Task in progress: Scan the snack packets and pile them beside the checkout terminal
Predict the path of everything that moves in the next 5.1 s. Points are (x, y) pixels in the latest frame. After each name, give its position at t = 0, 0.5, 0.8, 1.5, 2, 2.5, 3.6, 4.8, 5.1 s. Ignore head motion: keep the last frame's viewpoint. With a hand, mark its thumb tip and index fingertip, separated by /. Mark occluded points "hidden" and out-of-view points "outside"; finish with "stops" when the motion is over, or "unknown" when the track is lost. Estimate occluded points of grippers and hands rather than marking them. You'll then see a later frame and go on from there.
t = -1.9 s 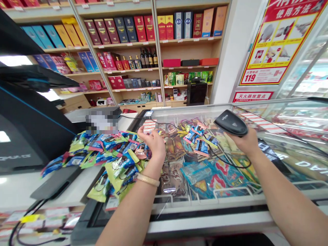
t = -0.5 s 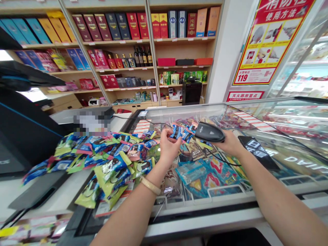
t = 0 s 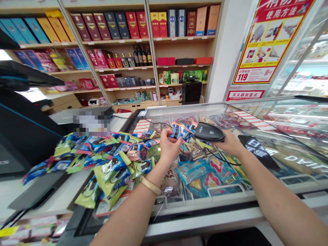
black handheld barcode scanner: (210, 133) (212, 131) (218, 126) (219, 124) (217, 124) (208, 132) (212, 130) (209, 131) (205, 135)
blue and pink snack packet: (176, 131) (152, 137) (155, 139) (163, 145) (163, 145) hidden hidden hidden hidden
blue and green snack packet: (205, 141) (205, 141) (205, 141) (207, 139) (195, 134) (173, 128) (152, 138) hidden hidden
blue and pink snack packet: hidden (185, 137) (185, 137) (185, 137) (185, 137) (185, 137) (185, 137) (180, 134) (178, 133)
left hand: (180, 138)/(172, 135) (155, 139)/(156, 132) (154, 138)/(156, 131) (212, 145)/(201, 138) (193, 141)/(192, 131) (177, 135)/(168, 122) (160, 138)/(159, 133) (181, 141)/(179, 133) (180, 139)/(176, 131)
right hand: (208, 142)/(208, 137) (209, 140)/(209, 135) (213, 135)/(215, 130) (215, 131)/(218, 130) (213, 133)/(215, 129) (208, 141)/(206, 137) (208, 139)/(208, 131) (208, 139)/(209, 138) (204, 144)/(202, 139)

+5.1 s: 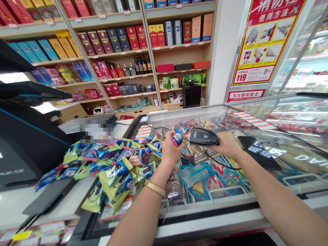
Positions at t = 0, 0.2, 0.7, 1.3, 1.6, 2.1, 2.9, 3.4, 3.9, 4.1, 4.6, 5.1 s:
black handheld barcode scanner: (204, 137) (205, 138) (204, 139) (211, 131) (216, 126) (214, 127) (208, 133) (204, 138) (205, 136) (209, 133) (218, 125) (216, 125)
blue and pink snack packet: (178, 137) (177, 137) (177, 137) (155, 139) (154, 141) (152, 143) (152, 143) (152, 143) (152, 143) hidden hidden hidden
blue and pink snack packet: hidden hidden hidden (192, 137) (192, 137) (195, 136) (172, 136) (173, 137) (173, 137) (153, 130) hidden hidden
left hand: (180, 143)/(176, 135) (179, 143)/(175, 134) (179, 142)/(176, 134) (158, 139)/(151, 138) (159, 140)/(156, 128) (196, 145)/(193, 129) (168, 132)/(171, 127) (169, 131)/(171, 126) (169, 131)/(169, 125) (155, 132)/(155, 123) (156, 135)/(155, 125) (197, 137)/(188, 134)
right hand: (203, 147)/(201, 142) (203, 148)/(201, 142) (203, 148)/(200, 143) (209, 140)/(209, 135) (213, 134)/(215, 132) (212, 134)/(214, 129) (207, 142)/(206, 138) (204, 147)/(202, 142) (205, 146)/(203, 140) (208, 142)/(207, 135) (213, 133)/(216, 130) (215, 133)/(216, 127)

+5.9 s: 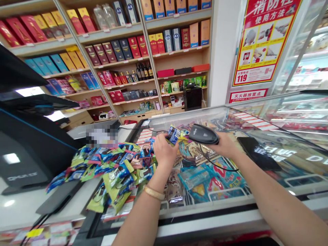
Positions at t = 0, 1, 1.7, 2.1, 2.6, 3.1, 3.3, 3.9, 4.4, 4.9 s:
black handheld barcode scanner: (203, 135) (205, 135) (210, 129) (211, 129) (209, 129) (207, 132) (204, 134) (198, 146) (199, 144) (204, 139)
blue and green snack packet: (174, 135) (152, 133) (158, 139) hidden hidden hidden hidden hidden hidden hidden
blue and green snack packet: (182, 134) (182, 134) (182, 134) (185, 132) (180, 127) (176, 139) (172, 141) (173, 142) (173, 142) (127, 137)
left hand: (174, 142)/(168, 136) (153, 138)/(146, 128) (160, 141)/(156, 130) (185, 136)/(184, 128) (179, 130)/(181, 131) (176, 142)/(174, 135) (177, 144)/(173, 135) (176, 147)/(173, 135) (175, 147)/(172, 134) (140, 143)/(133, 132)
right hand: (204, 143)/(204, 140) (204, 144)/(203, 140) (208, 138)/(209, 134) (210, 136)/(210, 133) (209, 137)/(209, 133) (206, 140)/(207, 137) (204, 143)/(205, 140) (200, 154)/(198, 151) (200, 153)/(198, 148) (202, 148)/(205, 146)

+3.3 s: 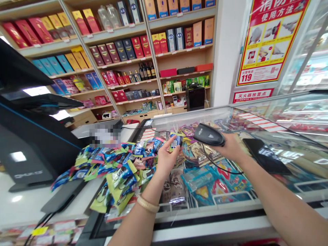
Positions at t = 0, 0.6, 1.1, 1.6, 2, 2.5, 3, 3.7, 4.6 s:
black handheld barcode scanner: (209, 135) (202, 147) (203, 145) (208, 141) (209, 140) (208, 138) (202, 128) (198, 139) (195, 141)
blue and green snack packet: (175, 142) (177, 143) (176, 143) (130, 137) hidden hidden hidden hidden hidden
left hand: (181, 145)/(176, 136) (179, 148)/(176, 136) (179, 148)/(176, 135) (143, 143)/(136, 132) (148, 146)/(138, 138) (153, 143)/(150, 132) (171, 147)/(172, 133) (161, 154)/(159, 143) (154, 151)/(157, 141)
right hand: (209, 144)/(209, 141) (204, 156)/(203, 152) (205, 154)/(203, 150) (207, 150)/(209, 147) (208, 149)/(210, 146) (207, 146)/(209, 143) (199, 135)/(204, 134) (198, 147)/(199, 142) (194, 148)/(196, 144)

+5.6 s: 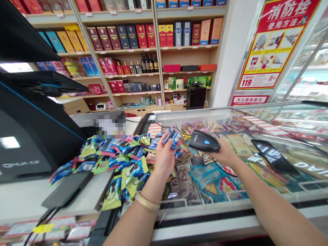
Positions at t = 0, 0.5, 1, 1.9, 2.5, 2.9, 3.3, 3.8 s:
black handheld barcode scanner: (204, 142) (218, 130) (216, 132) (205, 144) (202, 146) (222, 130) (218, 132) (216, 132)
blue and pink snack packet: hidden (173, 146) (176, 142) (174, 139) (175, 141) (195, 154) (195, 159) (195, 159)
blue and pink snack packet: (172, 139) (196, 151) (204, 163) stops
left hand: (172, 138)/(169, 131) (195, 159)/(203, 149) (177, 150)/(175, 136) (176, 145)/(173, 134) (178, 145)/(174, 134) (197, 159)/(192, 153) (182, 153)/(182, 144) (180, 150)/(179, 138)
right hand: (202, 151)/(199, 145) (216, 138)/(218, 135) (214, 140)/(217, 139) (205, 153)/(203, 149) (203, 154)/(201, 150) (222, 138)/(224, 133) (218, 140)/(219, 135) (217, 140)/(217, 135)

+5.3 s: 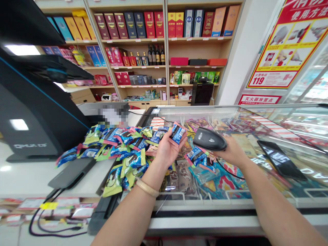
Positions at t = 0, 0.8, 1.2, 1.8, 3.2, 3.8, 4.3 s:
black handheld barcode scanner: (210, 139) (233, 126) (233, 126) (226, 129) (213, 139) (244, 125) (237, 125)
blue and pink snack packet: (178, 134) (208, 156) stops
blue and green snack packet: hidden (174, 137) (176, 138) (179, 139) (176, 134) (201, 147) (201, 149)
left hand: (173, 130)/(178, 127) (202, 152)/(201, 141) (185, 144)/(183, 134) (177, 146)/(176, 138) (176, 139)/(173, 126) (202, 151)/(202, 139) (169, 173)/(171, 154)
right hand: (208, 149)/(208, 146) (231, 135)/(233, 131) (230, 135)/(233, 130) (225, 137)/(227, 133) (213, 147)/(210, 143) (239, 132)/(246, 130) (233, 133)/(240, 130)

